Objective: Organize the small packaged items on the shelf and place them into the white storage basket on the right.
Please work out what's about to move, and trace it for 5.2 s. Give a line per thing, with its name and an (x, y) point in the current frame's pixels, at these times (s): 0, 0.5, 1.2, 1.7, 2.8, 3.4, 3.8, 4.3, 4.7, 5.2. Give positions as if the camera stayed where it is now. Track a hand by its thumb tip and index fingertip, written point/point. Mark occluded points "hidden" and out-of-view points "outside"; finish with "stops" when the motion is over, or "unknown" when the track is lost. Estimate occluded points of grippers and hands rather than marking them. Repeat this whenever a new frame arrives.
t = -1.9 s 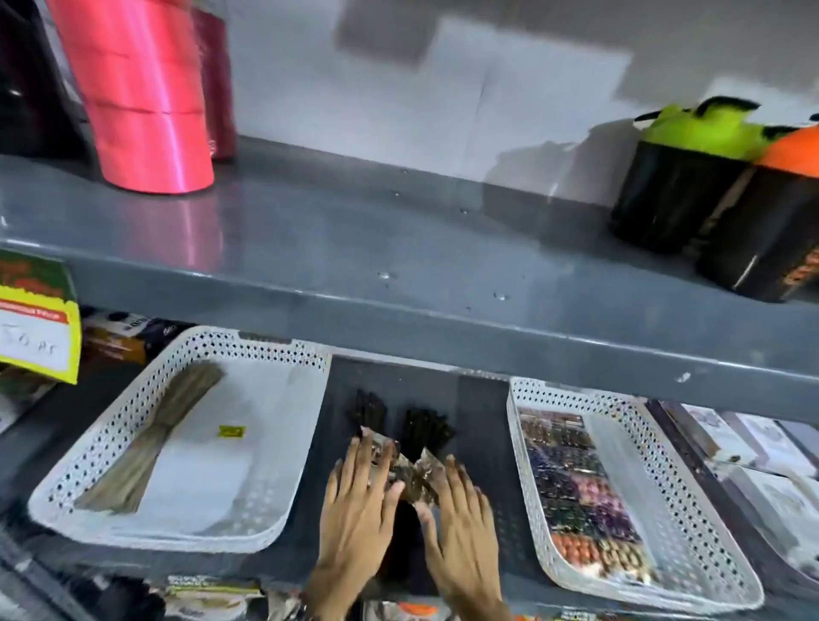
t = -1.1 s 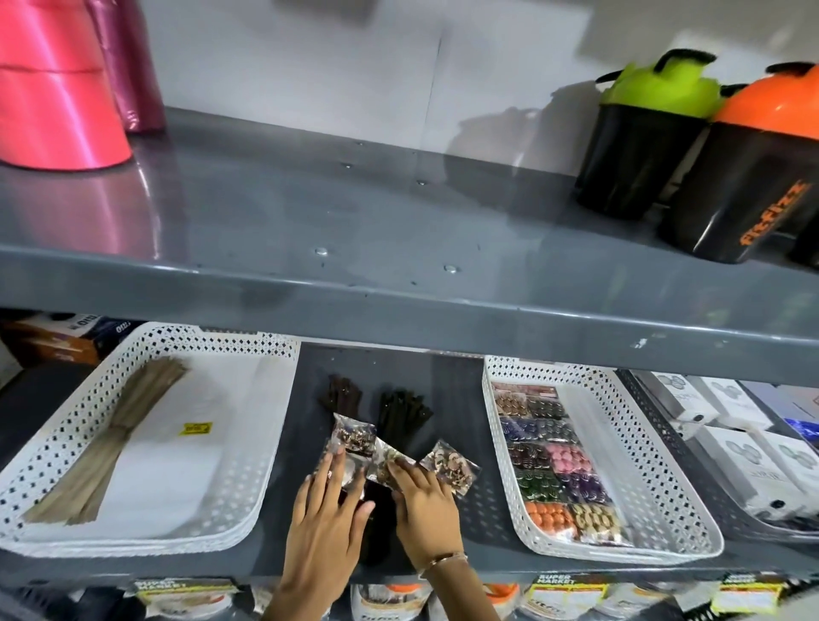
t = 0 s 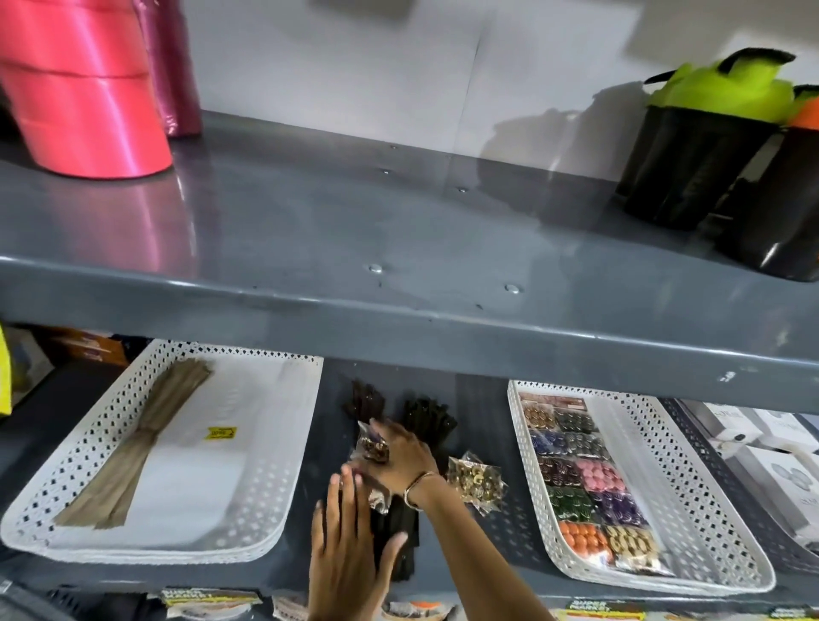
clear packet of blue buttons: (372, 444) (420, 451) (487, 460) (487, 460) (487, 460) (487, 460) (487, 460) (469, 445) (623, 508) (644, 527)
silvery packet of dark brown buttons: (374, 493) (374, 493) (354, 459) (480, 450) (477, 482) (592, 539) stops
bundle of dark brown zippers: (362, 442) (362, 442) (362, 442) (374, 455) (332, 470) stops
bundle of black zippers: (415, 484) (415, 484) (415, 484) (426, 481) (364, 473) stops
left hand: (395, 523)/(351, 483) (396, 529)/(350, 490) (393, 528)/(350, 488) (438, 482)/(418, 482) (434, 530)/(403, 517) (439, 537)/(401, 506) (444, 540)/(406, 503) (449, 557)/(406, 517) (451, 561)/(418, 490) (449, 559)/(408, 504)
right hand: (355, 459)/(368, 418) (441, 437)/(437, 419) (364, 455)/(366, 441) (478, 457)/(494, 447) (465, 475)/(460, 457) (599, 521)/(609, 523) (489, 457)/(506, 441) (460, 449)/(468, 426) (630, 487)/(637, 499) (641, 535)/(646, 509)

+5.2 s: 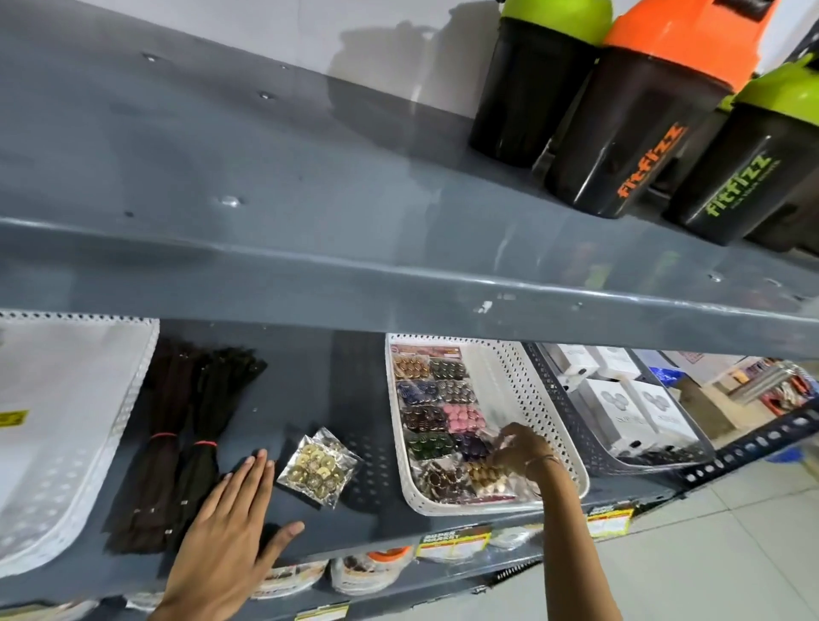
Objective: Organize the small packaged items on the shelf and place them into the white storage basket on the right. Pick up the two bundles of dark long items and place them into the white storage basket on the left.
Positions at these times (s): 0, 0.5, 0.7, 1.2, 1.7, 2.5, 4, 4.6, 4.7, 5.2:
clear packet of gold buttons: (315, 470) (315, 470) (315, 470) (306, 465) (357, 405) (434, 437) stops
clear packet of blue buttons: (493, 458) (494, 475) (491, 475) (484, 480) (484, 480) (491, 480) stops
clear packet of pale pink buttons: (335, 452) (335, 452) (335, 452) (335, 452) (335, 452) (335, 452) (479, 440) (469, 443) stops
bundle of dark brown zippers: (161, 446) (161, 446) (161, 446) (161, 446) (161, 446) (161, 446) (161, 446) (161, 446) (161, 446) (186, 451)
bundle of black zippers: (205, 446) (205, 446) (205, 446) (205, 446) (205, 446) (205, 446) (205, 446) (205, 446) (208, 446) (258, 445)
left hand: (299, 520)/(261, 470) (297, 521)/(260, 470) (295, 520)/(258, 469) (299, 519)/(261, 477) (304, 532)/(259, 479) (302, 529)/(258, 471) (300, 527)/(257, 472) (195, 418)/(176, 410) (193, 428)/(187, 436) (212, 439)/(209, 420)
right hand: (490, 466)/(498, 443) (497, 458)/(492, 456) (480, 465)/(480, 449) (296, 483)/(311, 426) (344, 419)/(353, 378) (482, 478)/(462, 462) (470, 448)/(460, 430) (240, 428)/(233, 412) (209, 421)/(211, 407) (254, 433)/(257, 433)

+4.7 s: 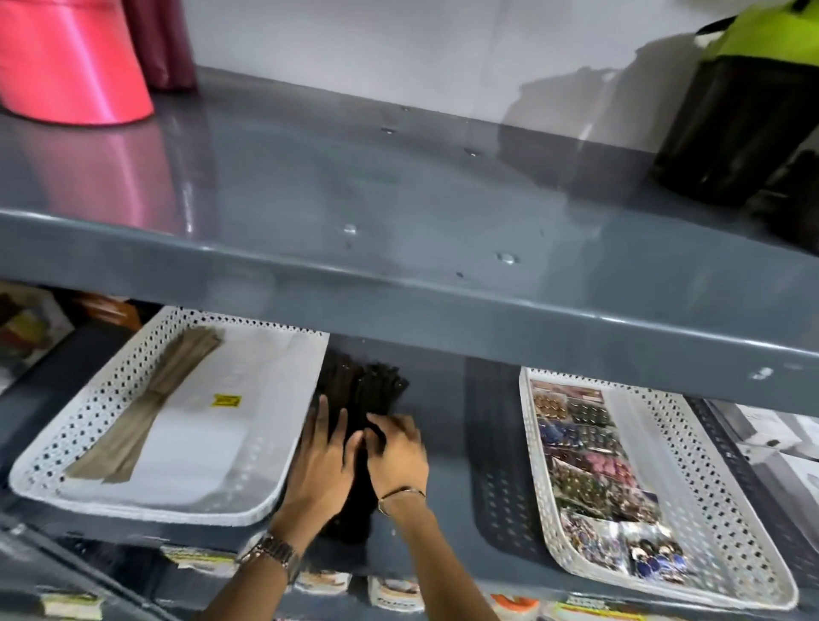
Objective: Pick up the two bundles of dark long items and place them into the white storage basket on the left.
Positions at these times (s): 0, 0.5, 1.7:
bundle of dark brown zippers: (333, 446) (352, 453) (174, 424)
bundle of black zippers: (366, 451) (405, 458) (258, 424)
left hand: (355, 432)/(343, 438) (369, 445)/(365, 427) (204, 407)/(210, 374)
right hand: (371, 429)/(370, 416) (404, 446)/(406, 447) (230, 416)/(258, 381)

